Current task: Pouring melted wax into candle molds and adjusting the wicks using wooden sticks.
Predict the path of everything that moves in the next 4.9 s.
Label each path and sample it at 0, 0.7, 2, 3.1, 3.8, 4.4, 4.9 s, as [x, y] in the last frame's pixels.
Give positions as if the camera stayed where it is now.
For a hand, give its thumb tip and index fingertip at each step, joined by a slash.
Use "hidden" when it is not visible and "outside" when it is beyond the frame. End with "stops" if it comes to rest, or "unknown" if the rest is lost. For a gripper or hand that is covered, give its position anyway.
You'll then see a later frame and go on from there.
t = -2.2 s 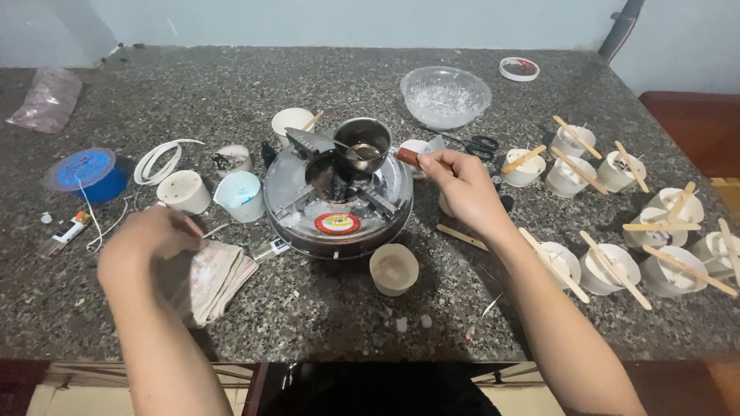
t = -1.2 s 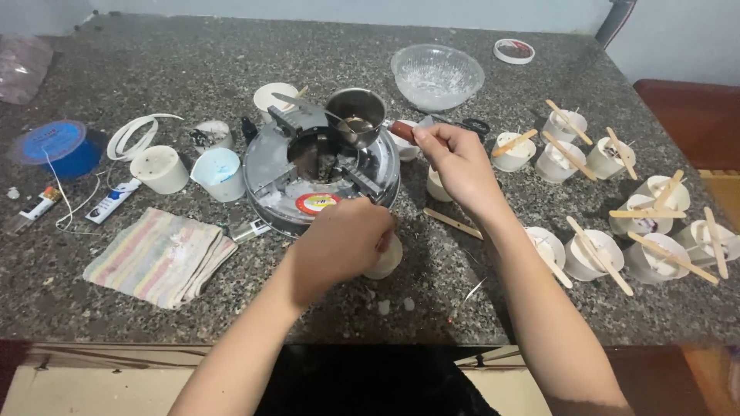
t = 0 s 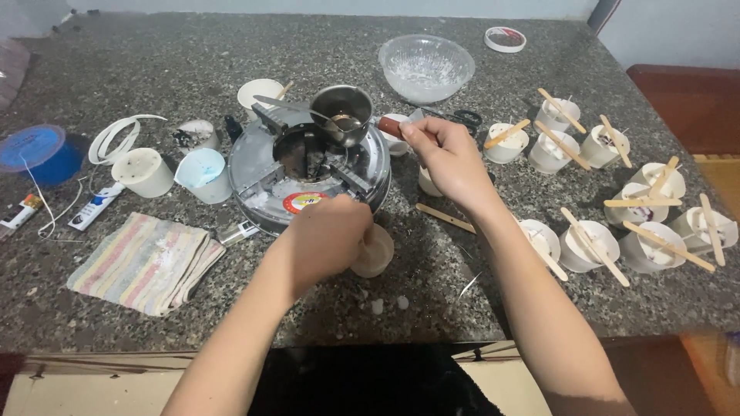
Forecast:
small steel pot with wooden handle: [342, 114] [341, 114] [423, 163] [410, 216] [405, 217] stops
small metal spoon: [304, 110] [304, 110] [304, 110] [389, 217] [385, 226] [383, 225] [373, 202]
left hand: [353, 239]/[359, 246] [364, 242]/[363, 242] [377, 189]/[339, 130] [381, 206]/[389, 214] [381, 219]/[384, 232] [378, 211]/[392, 219] [357, 191]/[378, 200]
right hand: [409, 130]/[401, 138] [408, 128]/[400, 138] [496, 203]/[480, 204] [471, 281]/[472, 260] [465, 282]/[466, 260] stops

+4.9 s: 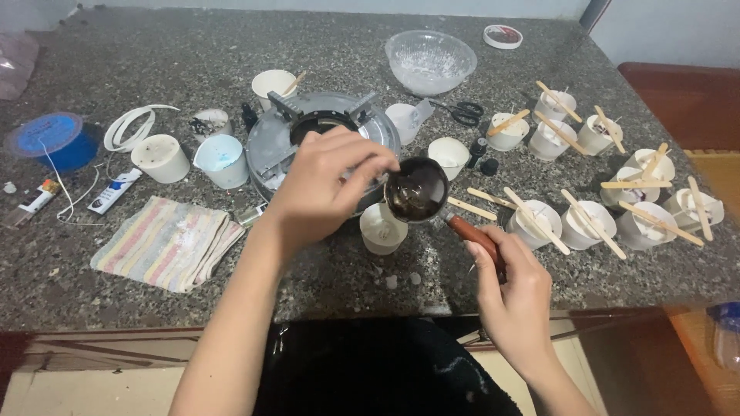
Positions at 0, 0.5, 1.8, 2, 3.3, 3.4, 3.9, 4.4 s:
small steel pot with wooden handle: [417, 191] [416, 190] [396, 190] [396, 189] [406, 182] [407, 182] [411, 185] [426, 162]
small metal spoon: [393, 174] [380, 165] [350, 183] [350, 189] [344, 200] [343, 200] [339, 182] [355, 197]
left hand: [382, 160]/[398, 171] [365, 143]/[379, 155] [320, 189]/[341, 180] [322, 194]/[345, 186] [313, 196]/[330, 186] [312, 194]/[329, 186] [314, 172]/[327, 172] [338, 192]/[353, 188]
right hand: [475, 247]/[473, 231] [474, 249]/[476, 229] [464, 255]/[466, 231] [463, 252]/[466, 229] [468, 240]/[468, 219] [469, 239]/[469, 219] [475, 240]/[477, 218] [487, 223]/[487, 201]

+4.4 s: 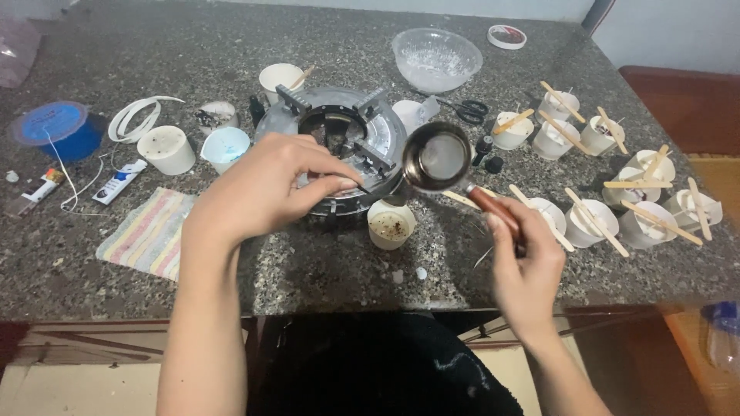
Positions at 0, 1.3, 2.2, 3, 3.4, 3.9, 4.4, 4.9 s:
small steel pot with wooden handle: [437, 157] [473, 89] [335, 119] [348, 116] [353, 111] stops
small metal spoon: [365, 191] [367, 201] [365, 204] [390, 197] [390, 191] [396, 192] stops
left hand: [349, 185]/[363, 182] [357, 189]/[367, 192] [351, 196]/[365, 200] [397, 183]/[402, 188] [394, 172]/[385, 192] [400, 176]/[385, 198] stops
right hand: [495, 219]/[494, 197] [529, 81]/[515, 91] [403, 120]/[396, 122] [414, 159]/[415, 136] [409, 239]/[412, 186] [467, 214]/[425, 181] [449, 205]/[415, 186] [446, 211]/[403, 171]

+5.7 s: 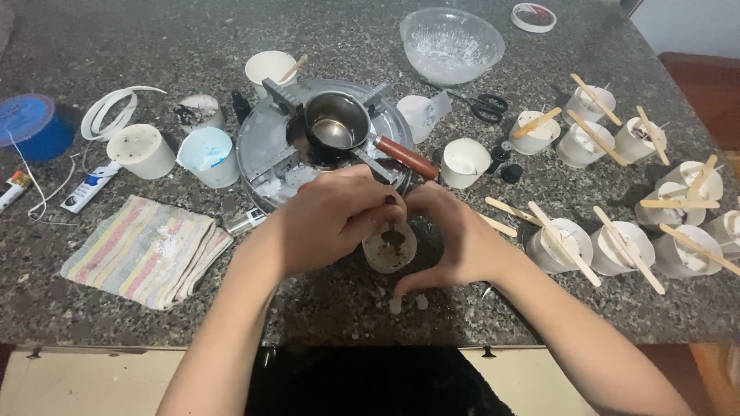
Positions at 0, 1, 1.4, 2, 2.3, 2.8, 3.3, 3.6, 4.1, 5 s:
small metal spoon: [392, 226] [390, 226] [390, 226] [388, 222] [389, 223] [392, 231] [397, 229] [387, 226] [384, 242] [377, 233]
left hand: [395, 210]/[388, 226] [398, 212]/[388, 222] [395, 210]/[390, 222] [391, 206]/[388, 220] [392, 204]/[390, 218] [394, 207]/[394, 218] [396, 221]/[401, 224] [381, 214]/[382, 222] [393, 227]/[394, 227] [399, 206]/[375, 221]
right hand: [394, 302]/[393, 212] [385, 289]/[393, 214] [385, 287]/[391, 215] [383, 288]/[390, 219] [384, 285]/[391, 220] [383, 285]/[390, 220] [387, 287]/[388, 215] [389, 288]/[389, 214] [398, 307]/[384, 214] [379, 275]/[388, 213]

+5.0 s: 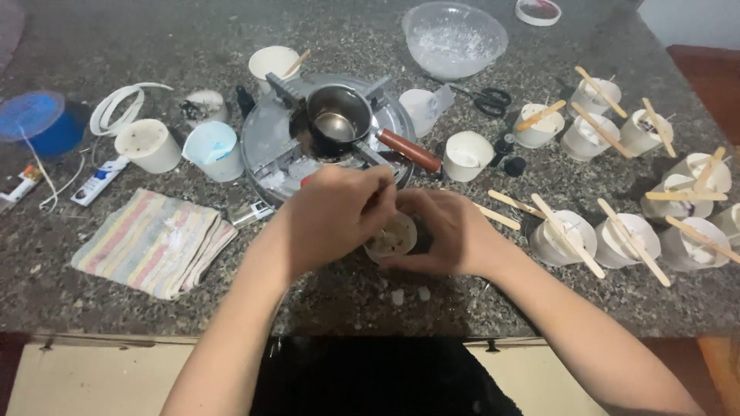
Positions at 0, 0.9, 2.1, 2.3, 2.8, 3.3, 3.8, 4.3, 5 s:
left hand: [401, 198]/[378, 213] [404, 204]/[384, 230] [413, 210]/[383, 251] [415, 215]/[382, 253] [404, 211]/[375, 247] [392, 201]/[378, 230] [378, 208]/[381, 218] [389, 216]/[393, 224] [390, 217]/[372, 240]
right hand: [382, 267]/[391, 205] [375, 283]/[375, 217] [381, 286]/[375, 223] [383, 284]/[383, 231] [374, 289]/[374, 228] [381, 280]/[376, 214] [391, 278]/[371, 200] [390, 284]/[369, 190] [390, 278]/[377, 218]

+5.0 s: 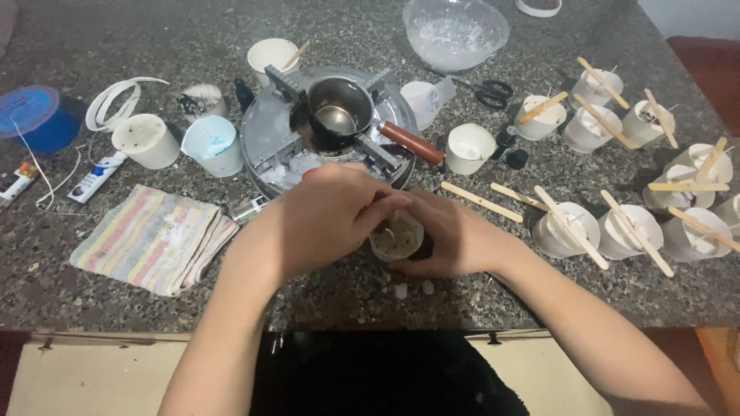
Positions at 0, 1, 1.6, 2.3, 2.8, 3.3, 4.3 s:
small metal spoon: [386, 220] [384, 199] [387, 212] [385, 223] [368, 217] [363, 224] [369, 200]
left hand: [396, 207]/[378, 230] [418, 190]/[376, 221] [425, 199]/[367, 224] [427, 193]/[384, 230] [400, 201]/[363, 234] [359, 190]/[349, 209] [368, 200]/[380, 200]
right hand: [395, 269]/[382, 209] [393, 268]/[383, 206] [388, 275]/[389, 229] [388, 276]/[386, 218] [411, 234]/[409, 195] [457, 331]/[451, 303] [438, 349]/[437, 298]

